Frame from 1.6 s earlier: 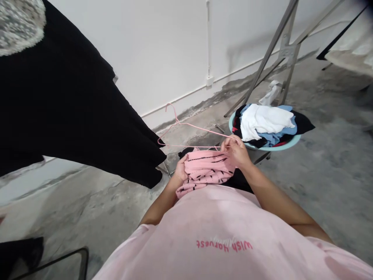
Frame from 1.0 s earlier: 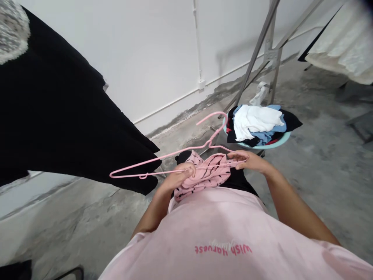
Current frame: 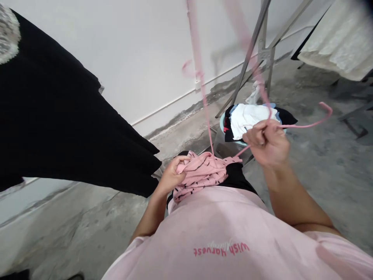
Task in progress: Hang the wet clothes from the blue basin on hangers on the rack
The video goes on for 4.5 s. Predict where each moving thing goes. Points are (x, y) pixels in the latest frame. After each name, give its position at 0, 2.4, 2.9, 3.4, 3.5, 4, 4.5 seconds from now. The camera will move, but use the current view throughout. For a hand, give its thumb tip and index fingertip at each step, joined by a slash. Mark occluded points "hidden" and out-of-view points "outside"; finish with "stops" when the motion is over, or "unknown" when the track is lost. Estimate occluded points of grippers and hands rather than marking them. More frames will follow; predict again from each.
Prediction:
pink sweater with black dashes: (201, 171) (210, 158) (213, 160) (222, 160) (224, 157) (205, 152) (217, 144)
pink wire hanger: (245, 101) hidden hidden (233, 136) (236, 132) (184, 123) hidden
left hand: (185, 173)/(189, 160) (150, 143)/(153, 127) (154, 143)/(156, 127) (185, 150)/(183, 128) (182, 146)/(180, 129) (142, 131)/(148, 133) (183, 145)/(184, 138)

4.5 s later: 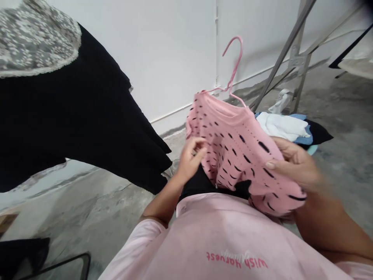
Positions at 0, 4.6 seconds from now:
pink sweater with black dashes: (239, 152) (97, 107)
white top with blue trim: (283, 127) (215, 160)
left hand: (203, 148)/(204, 141) (206, 150)/(210, 148)

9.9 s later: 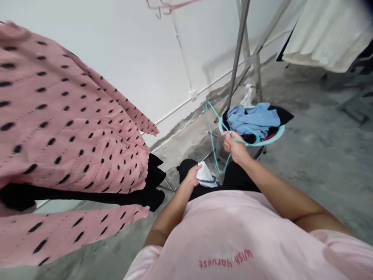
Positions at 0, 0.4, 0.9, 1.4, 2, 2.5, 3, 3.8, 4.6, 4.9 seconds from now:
white top with blue trim: (206, 176) (200, 154) (209, 163) (208, 154) (211, 161) (211, 158) (218, 164) (216, 157) (219, 162) (220, 160)
turquoise wire hanger: (224, 138) (261, 92) (253, 89) (249, 147) (242, 150) (247, 146) (245, 146) (240, 148) (215, 136) (201, 123)
left hand: (205, 167)/(206, 167) (199, 144)/(201, 142) (201, 139)/(202, 139) (176, 132)/(178, 128) (176, 136)/(177, 134) (178, 139)/(179, 138) (206, 153)/(205, 138) (163, 142)/(162, 146) (183, 145)/(185, 146) (173, 145)/(167, 138)
right hand: (219, 138)/(214, 140) (281, 119)/(265, 127) (274, 113)/(263, 134) (237, 150)/(235, 156) (240, 152)/(242, 158) (244, 150)/(243, 155) (233, 147)/(237, 152) (237, 147)/(243, 153) (236, 144)/(236, 143) (250, 132)/(250, 134)

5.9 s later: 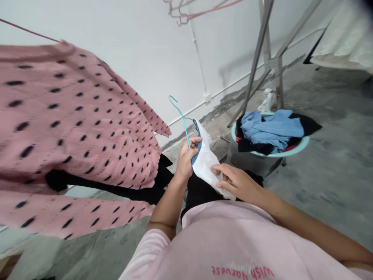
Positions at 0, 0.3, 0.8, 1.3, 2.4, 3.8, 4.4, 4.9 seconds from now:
white top with blue trim: (207, 163) (172, 125) (128, 108) (102, 103) stops
turquoise wire hanger: (186, 128) (126, 61) (40, 6) (66, 17) (66, 17) hidden hidden hidden
light blue checked shirt: (271, 128) (271, 128) (271, 128) (271, 128) (269, 125) hidden (210, 174) (214, 172)
left hand: (198, 152)/(201, 141) (143, 108)/(149, 97) outside/(43, 6) (69, 104)/(56, 87) (228, 181)/(228, 182) unknown
right hand: (217, 183)/(212, 171) (216, 182)/(212, 180) (214, 184)/(213, 186) (216, 185)/(214, 188) (256, 138)/(259, 131) (227, 178)/(229, 180) (216, 180)/(213, 164) (228, 152)/(233, 153)

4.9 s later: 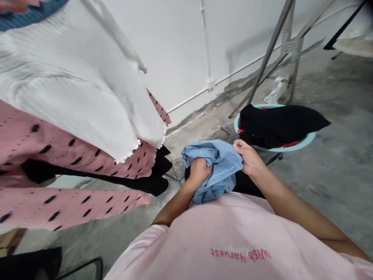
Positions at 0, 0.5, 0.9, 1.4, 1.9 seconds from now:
light blue checked shirt: (214, 167) (211, 172) (221, 166) (215, 173) (209, 180)
left hand: (209, 164)/(211, 161) (214, 165)/(216, 160) (206, 164)/(203, 158) (174, 160)/(176, 168) (216, 181)/(218, 171)
right hand: (230, 147)/(235, 147) (218, 160)/(218, 149) (243, 142)/(238, 143) (236, 155)/(231, 166) (219, 171)/(215, 167)

